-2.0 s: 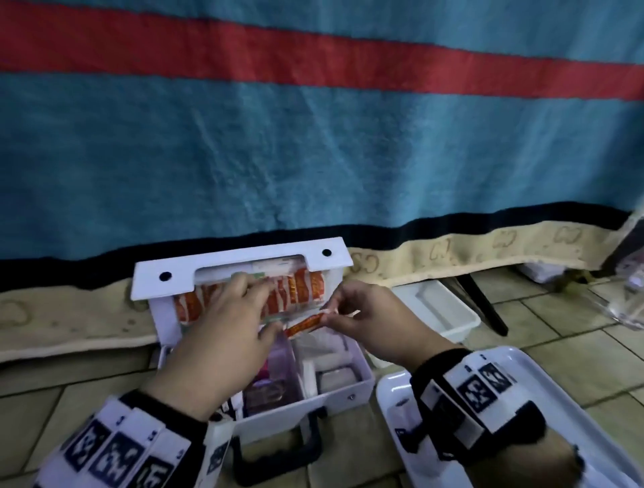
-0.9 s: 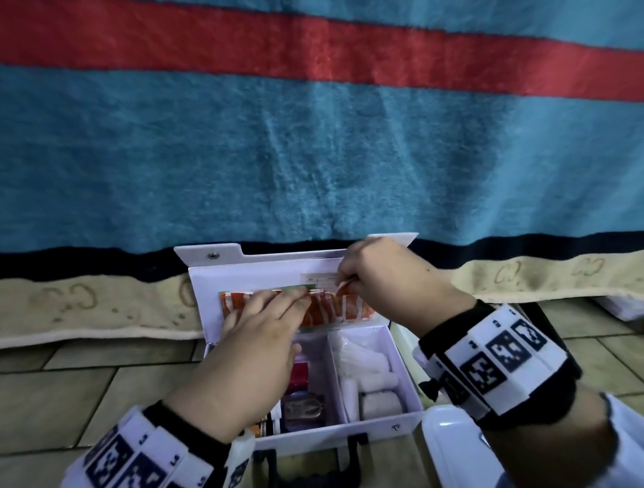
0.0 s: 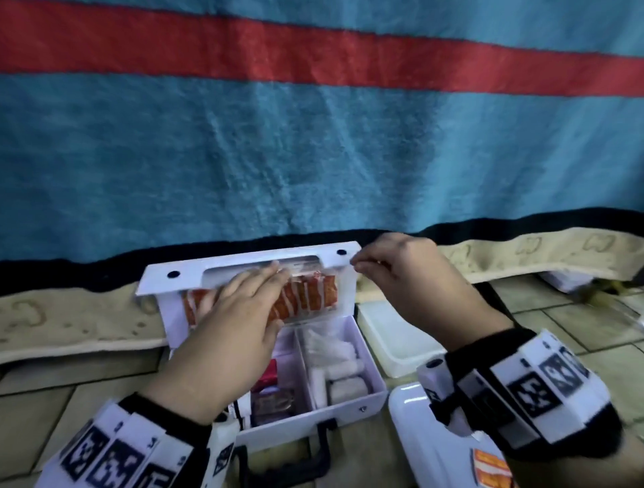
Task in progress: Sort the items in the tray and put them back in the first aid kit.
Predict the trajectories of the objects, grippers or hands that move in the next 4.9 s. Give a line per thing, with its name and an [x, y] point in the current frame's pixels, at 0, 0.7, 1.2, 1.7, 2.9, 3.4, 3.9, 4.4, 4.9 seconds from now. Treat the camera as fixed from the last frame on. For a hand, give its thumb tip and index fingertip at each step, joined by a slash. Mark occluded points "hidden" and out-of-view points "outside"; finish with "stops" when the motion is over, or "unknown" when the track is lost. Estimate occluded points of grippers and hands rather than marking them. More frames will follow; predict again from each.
orange adhesive bandage: [492, 470] [492, 470] [483, 486] [486, 483] [495, 482] [377, 374] [292, 261] [267, 276] [269, 286]
left hand: [286, 304]/[295, 246] [378, 425]/[370, 389] [360, 417]/[360, 389] [304, 353]/[300, 321] [328, 362]/[323, 330] [272, 321]/[261, 274] [267, 330]/[265, 283] [250, 379]/[259, 321] [249, 362]/[257, 320]
right hand: [355, 263]/[347, 265] [510, 476]/[485, 446] [480, 457]/[474, 439] [483, 453]/[480, 449] [489, 463]/[511, 479] [377, 373]/[371, 383] [300, 261]/[291, 261] [274, 268]/[263, 266] [282, 280]/[265, 278]

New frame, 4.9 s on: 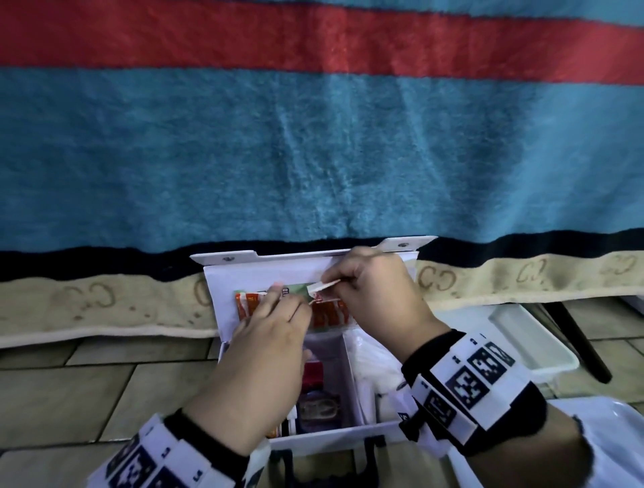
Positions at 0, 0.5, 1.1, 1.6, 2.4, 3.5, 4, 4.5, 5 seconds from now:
orange adhesive bandage: [322, 289] [322, 295] [317, 311] hidden hidden hidden hidden hidden hidden
orange adhesive bandage: hidden hidden hidden hidden hidden [387, 244] [379, 282] hidden hidden
left hand: [299, 365]/[308, 323] [305, 339]/[320, 301] [300, 339]/[321, 300] [310, 327]/[325, 269] [396, 388]/[397, 365] [362, 325]/[358, 265] [359, 339]/[366, 281] [361, 329]/[360, 265] [361, 322]/[355, 257]
right hand: [336, 284]/[318, 280] [329, 286]/[315, 288] [324, 290]/[316, 295] [427, 262]/[404, 256] outside [393, 244]/[383, 240] [387, 277]/[377, 271] [404, 282]/[375, 287] [376, 298]/[377, 282]

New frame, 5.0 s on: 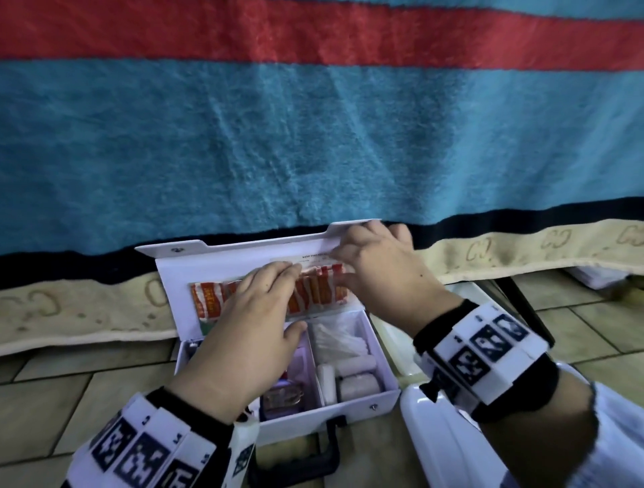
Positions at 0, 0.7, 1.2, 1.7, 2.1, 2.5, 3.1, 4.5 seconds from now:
white alcohol pad packet: hidden [524, 411] [535, 430] [531, 423] [463, 376] [307, 274] [281, 259] hidden
white alcohol pad packet: [485, 416] [485, 416] [502, 423] [407, 373] [321, 326] [266, 334] [259, 340] [275, 314]
left hand: [314, 308]/[305, 245] [465, 364]/[456, 320] [481, 423]/[485, 405] [483, 423]/[489, 414] [334, 324]/[328, 318] [277, 324]/[278, 319] [275, 329]/[273, 332] [271, 288]/[274, 295]
right hand: [331, 284]/[331, 269] [530, 434]/[507, 385] [530, 429]/[523, 398] [527, 419]/[522, 400] [461, 371]/[470, 367] [317, 270]/[321, 274] [289, 254]/[293, 250] [273, 314]/[278, 306]

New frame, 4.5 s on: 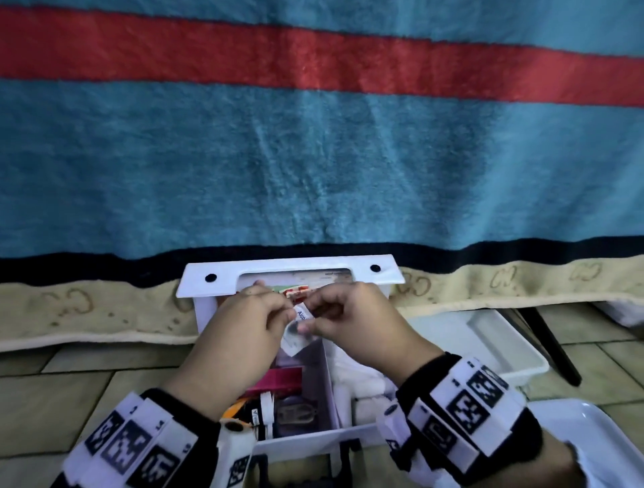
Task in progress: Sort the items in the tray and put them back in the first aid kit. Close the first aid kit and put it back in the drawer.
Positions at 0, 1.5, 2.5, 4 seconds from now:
white first aid kit case: [302, 362] [300, 355] [296, 411] [310, 395]
white alcohol pad packet: [297, 330] [306, 312] hidden hidden
left hand: [294, 303]/[297, 310] [220, 280]/[224, 251] [238, 481]/[251, 373] [463, 457]/[465, 439]
right hand: [295, 330]/[301, 322] [336, 279]/[330, 283] outside/[375, 446] [538, 380]/[532, 385]

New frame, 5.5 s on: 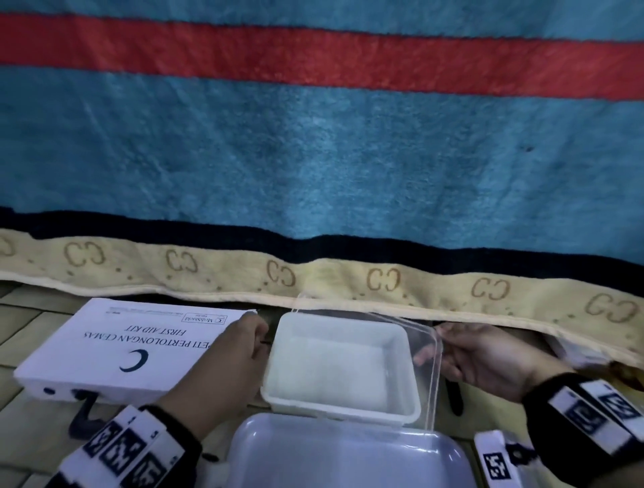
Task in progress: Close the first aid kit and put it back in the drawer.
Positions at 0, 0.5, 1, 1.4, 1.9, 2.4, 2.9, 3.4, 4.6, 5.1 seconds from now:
white first aid kit case: [139, 352] [139, 352] [139, 352] [139, 352] [139, 352] [143, 358] [144, 358] [144, 358] [121, 385] outside
clear plastic lid: [357, 360] [352, 367] [344, 365] [342, 364] stops
left hand: [266, 337]/[272, 334] [283, 354]/[283, 317] [270, 357]/[275, 344] [287, 366]/[279, 330] [233, 351]/[231, 310] [48, 393]/[69, 346] outside/[55, 476] outside [89, 475]/[91, 429] outside
right hand: [423, 324]/[437, 337] [398, 332]/[405, 325] [393, 331]/[400, 327] [391, 347]/[403, 338] [353, 381]/[369, 337] [193, 381]/[190, 364] outside outside unknown

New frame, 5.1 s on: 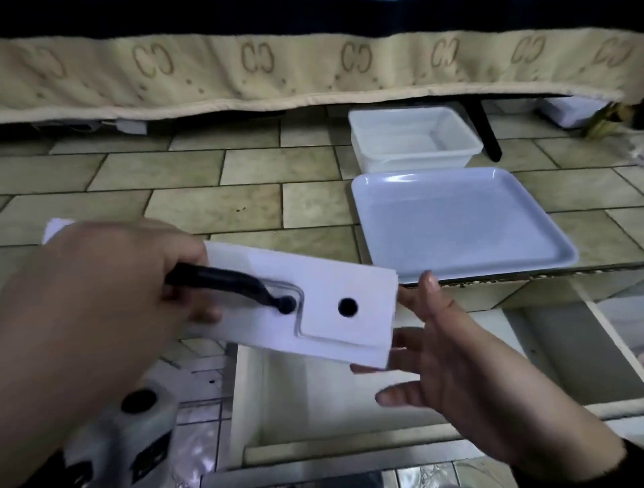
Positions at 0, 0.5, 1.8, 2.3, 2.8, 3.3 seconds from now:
white first aid kit case: [236, 297] [354, 382] [341, 364] [341, 378] stops
white plastic container: [414, 139] [414, 139] [425, 129] [468, 241] [519, 374] [476, 365]
clear plastic lid: [415, 132] [415, 132] [425, 123] [469, 237] [522, 371] [477, 363]
left hand: [228, 319]/[227, 295] [321, 476]/[321, 418] [336, 402]/[322, 393] [322, 400]/[336, 376] [320, 397]/[340, 368] [322, 388]/[320, 362]
right hand: [437, 293]/[358, 302] [466, 395]/[427, 360] [480, 133]/[485, 133] unknown

